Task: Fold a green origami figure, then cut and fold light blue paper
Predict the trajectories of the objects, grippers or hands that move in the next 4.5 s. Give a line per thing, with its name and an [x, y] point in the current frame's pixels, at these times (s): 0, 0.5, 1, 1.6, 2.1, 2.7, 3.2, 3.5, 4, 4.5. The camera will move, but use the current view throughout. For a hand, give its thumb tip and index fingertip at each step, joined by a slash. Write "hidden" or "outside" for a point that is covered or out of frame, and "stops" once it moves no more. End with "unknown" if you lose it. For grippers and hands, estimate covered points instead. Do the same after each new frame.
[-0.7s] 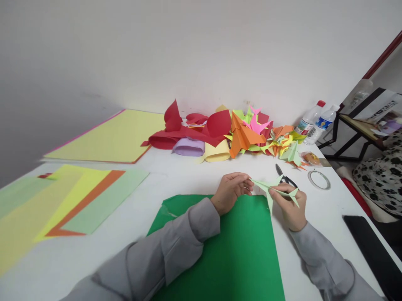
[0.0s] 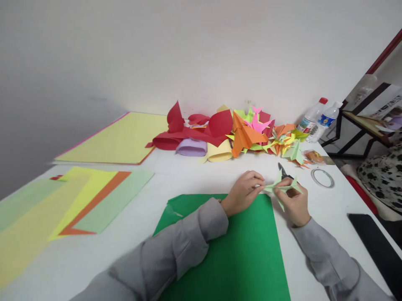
light green origami figure: [280, 187] [271, 201] [278, 196] [274, 192] [274, 188] [259, 234] [272, 190] [271, 186] [270, 191] [271, 187]
left hand: [262, 186]/[265, 190] [255, 212]/[260, 209] [264, 207]/[262, 208] [258, 198]/[256, 201] [255, 194]/[254, 197] [248, 275]/[243, 271] [254, 192]/[253, 192] [254, 190]/[256, 189] [253, 192]/[255, 192] [251, 187]/[249, 189]
right hand: [275, 188]/[276, 191] [270, 203]/[271, 204] [275, 199]/[277, 201] [272, 193]/[275, 193] [272, 190]/[272, 189] [261, 244]/[259, 231] [268, 191]/[269, 191] [269, 190]/[269, 190] [267, 195]/[267, 194] [270, 191]/[271, 190]

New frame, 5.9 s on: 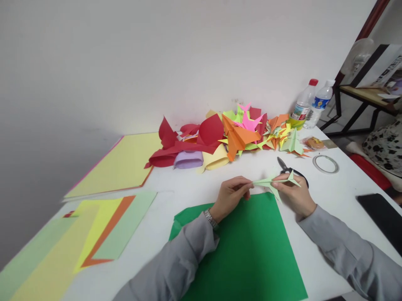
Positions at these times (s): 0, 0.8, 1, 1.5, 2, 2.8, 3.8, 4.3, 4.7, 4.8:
light green origami figure: [272, 182] [265, 195] [263, 195] [262, 193] [262, 190] [285, 160] [299, 134] hidden hidden hidden
left hand: [254, 185]/[253, 189] [263, 196]/[262, 198] [262, 195]/[261, 198] [261, 193]/[259, 196] [259, 191]/[256, 193] [254, 183]/[253, 175] [258, 187]/[257, 185] stops
right hand: [271, 184]/[273, 183] [262, 198]/[262, 195] [263, 195]/[263, 194] [264, 193]/[265, 196] unknown

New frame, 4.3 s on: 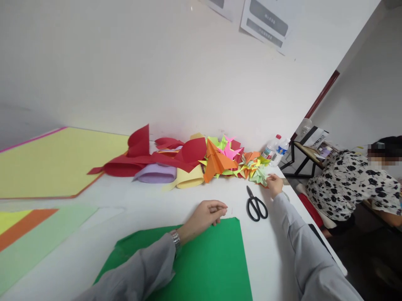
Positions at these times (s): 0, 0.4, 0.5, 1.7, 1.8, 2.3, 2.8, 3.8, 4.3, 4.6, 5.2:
left hand: [228, 211]/[227, 212] [228, 212]/[226, 212] [228, 212]/[226, 212] [228, 212]/[227, 214] [229, 212]/[227, 214] [229, 212]/[227, 215] [228, 213]/[227, 214] [148, 201]/[149, 201] [21, 207]/[17, 197] unknown

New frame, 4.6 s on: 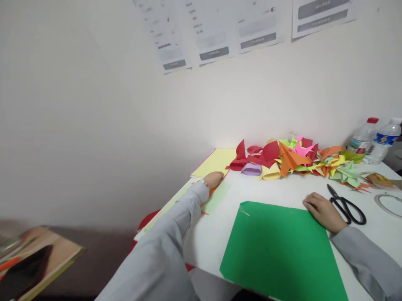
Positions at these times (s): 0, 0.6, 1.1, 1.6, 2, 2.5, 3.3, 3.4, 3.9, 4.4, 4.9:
right hand: [305, 202]/[304, 207] [305, 202]/[303, 206] [305, 202]/[302, 205] [305, 202]/[303, 205] [305, 202]/[302, 205] [306, 202]/[302, 205] [272, 199]/[270, 201] [249, 192]/[249, 195] [223, 168]/[221, 171] [224, 174]/[222, 172] [223, 174]/[223, 171]

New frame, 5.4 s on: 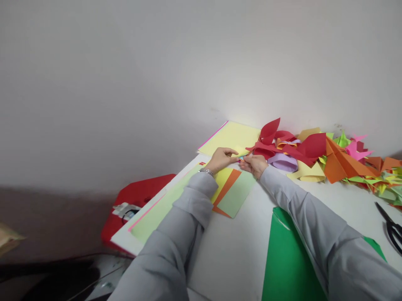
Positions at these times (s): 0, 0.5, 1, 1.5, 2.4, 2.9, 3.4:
left hand: [241, 159]/[238, 156] [241, 156]/[238, 153] [242, 159]/[239, 155] [242, 156]/[239, 155] [238, 157]/[242, 156] [239, 160]/[243, 157] [230, 155]/[242, 143]

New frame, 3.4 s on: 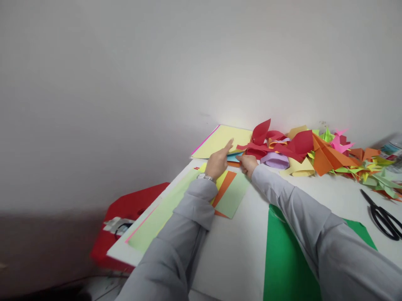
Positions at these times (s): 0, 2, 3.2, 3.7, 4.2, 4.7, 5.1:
light blue paper sheet: [233, 157] hidden [358, 250] [348, 221] [337, 204] [323, 205] [336, 207]
left hand: [224, 158]/[235, 145] [227, 167]/[233, 165] [313, 285]/[339, 263] [330, 236]/[313, 241] [339, 226]/[339, 201] [318, 221]/[334, 221] [334, 226]/[349, 219]

